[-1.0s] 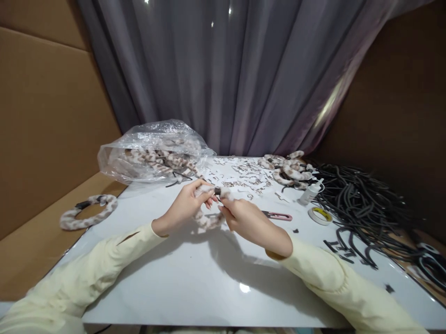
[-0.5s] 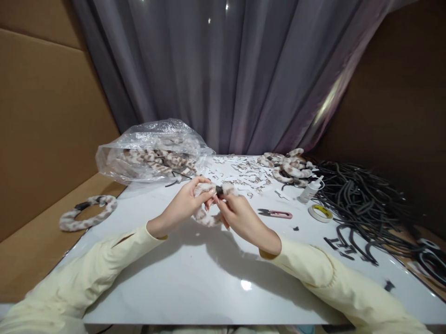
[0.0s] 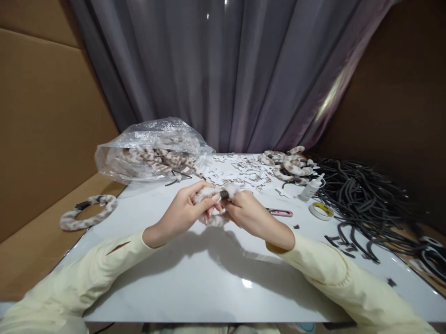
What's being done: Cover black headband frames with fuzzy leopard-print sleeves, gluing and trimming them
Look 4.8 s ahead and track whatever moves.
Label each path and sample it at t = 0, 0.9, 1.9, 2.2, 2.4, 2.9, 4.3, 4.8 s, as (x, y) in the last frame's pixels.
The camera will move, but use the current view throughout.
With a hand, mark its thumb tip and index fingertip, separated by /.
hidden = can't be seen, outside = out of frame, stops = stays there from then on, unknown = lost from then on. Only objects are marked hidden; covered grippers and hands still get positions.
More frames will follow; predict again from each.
fuzzy leopard-print headband: (216, 204) (214, 199) (221, 222) (212, 210) (210, 208) (212, 205) (219, 216) (218, 211)
left hand: (222, 195)/(219, 197) (214, 200)/(216, 192) (224, 211)/(229, 207) (218, 195)/(214, 202) (216, 195)/(208, 199) (217, 188)/(211, 196) (218, 203)/(222, 201) (217, 199)/(223, 192)
right hand: (227, 203)/(226, 214) (238, 208)/(228, 215) (228, 204)/(228, 213) (229, 187)/(228, 194) (220, 202)/(224, 211) (220, 200)/(222, 210) (234, 194)/(228, 203) (235, 183)/(223, 181)

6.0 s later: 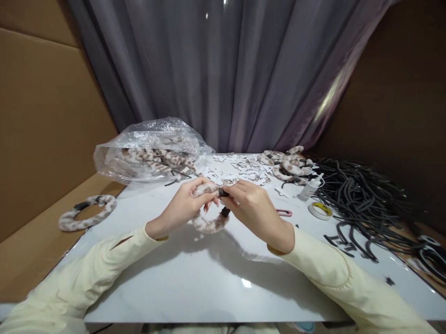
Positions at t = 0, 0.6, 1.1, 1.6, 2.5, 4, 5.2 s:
fuzzy leopard-print headband: (211, 208) (213, 206) (213, 206) (212, 207) (211, 207) (213, 212) (226, 220)
left hand: (222, 192)/(218, 193) (220, 191)/(218, 191) (219, 192)/(216, 194) (219, 191)/(216, 195) (217, 189)/(214, 195) (217, 200)/(218, 195) (219, 220)/(229, 220)
right hand: (223, 194)/(226, 200) (226, 192)/(229, 191) (227, 193)/(227, 191) (226, 192)/(225, 192) (227, 188)/(224, 188) (231, 196)/(227, 202) (232, 212)/(229, 214)

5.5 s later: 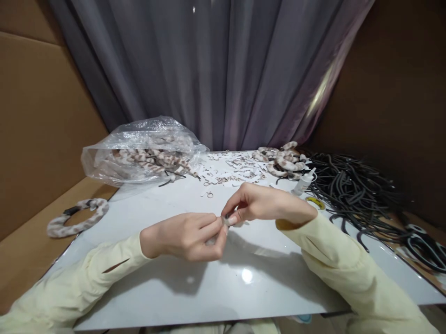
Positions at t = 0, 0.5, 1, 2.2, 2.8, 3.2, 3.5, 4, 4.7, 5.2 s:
fuzzy leopard-print headband: (220, 230) (223, 219) (225, 222) (224, 225) (213, 222) (209, 235) (210, 237) (207, 238) (205, 243) (209, 220)
left hand: (218, 231)/(223, 238) (224, 229)/(225, 222) (218, 228)/(214, 239) (216, 230)/(213, 241) (216, 241)/(213, 242) (222, 224)/(224, 234) (231, 226)/(231, 242) (227, 227)/(223, 236) (228, 229)/(229, 238) (221, 209)/(221, 218)
right hand: (229, 223)/(223, 224) (245, 223)/(228, 215) (241, 228)/(223, 219) (242, 229)/(226, 235) (228, 227)/(220, 218) (231, 228)/(238, 218) (229, 232)/(230, 225) (229, 232)/(215, 219) (227, 235)/(216, 227) (227, 222)/(226, 215)

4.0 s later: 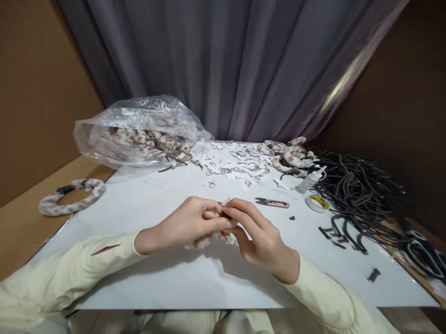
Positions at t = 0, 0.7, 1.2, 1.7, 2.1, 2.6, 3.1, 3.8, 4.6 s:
fuzzy leopard-print headband: (211, 230) (210, 236) (214, 211) (216, 199) (208, 202) stops
small white glue bottle: (309, 181) (309, 181) (309, 181) (309, 181) (309, 181) (309, 181) (309, 181) (309, 183) (266, 230)
left hand: (234, 221)/(228, 229) (235, 223)/(234, 232) (229, 202)/(227, 211) (226, 201)/(223, 211) (225, 207)/(220, 212) (225, 209)/(215, 213) (226, 210)/(216, 214) (226, 210)/(215, 216) (225, 211)/(217, 218)
right hand: (235, 226)/(222, 212) (234, 229)/(223, 220) (234, 215)/(233, 209) (224, 219)/(223, 230) (222, 218)/(226, 224) (224, 218)/(223, 226) (223, 221)/(223, 228) (304, 180)/(308, 183) (265, 228)/(262, 223)

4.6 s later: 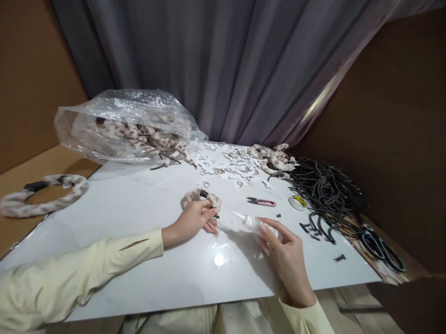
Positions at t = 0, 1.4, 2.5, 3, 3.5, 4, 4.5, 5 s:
small white glue bottle: (259, 226) (246, 232) stops
right hand: (259, 224)/(256, 221) (242, 228)/(243, 228) stops

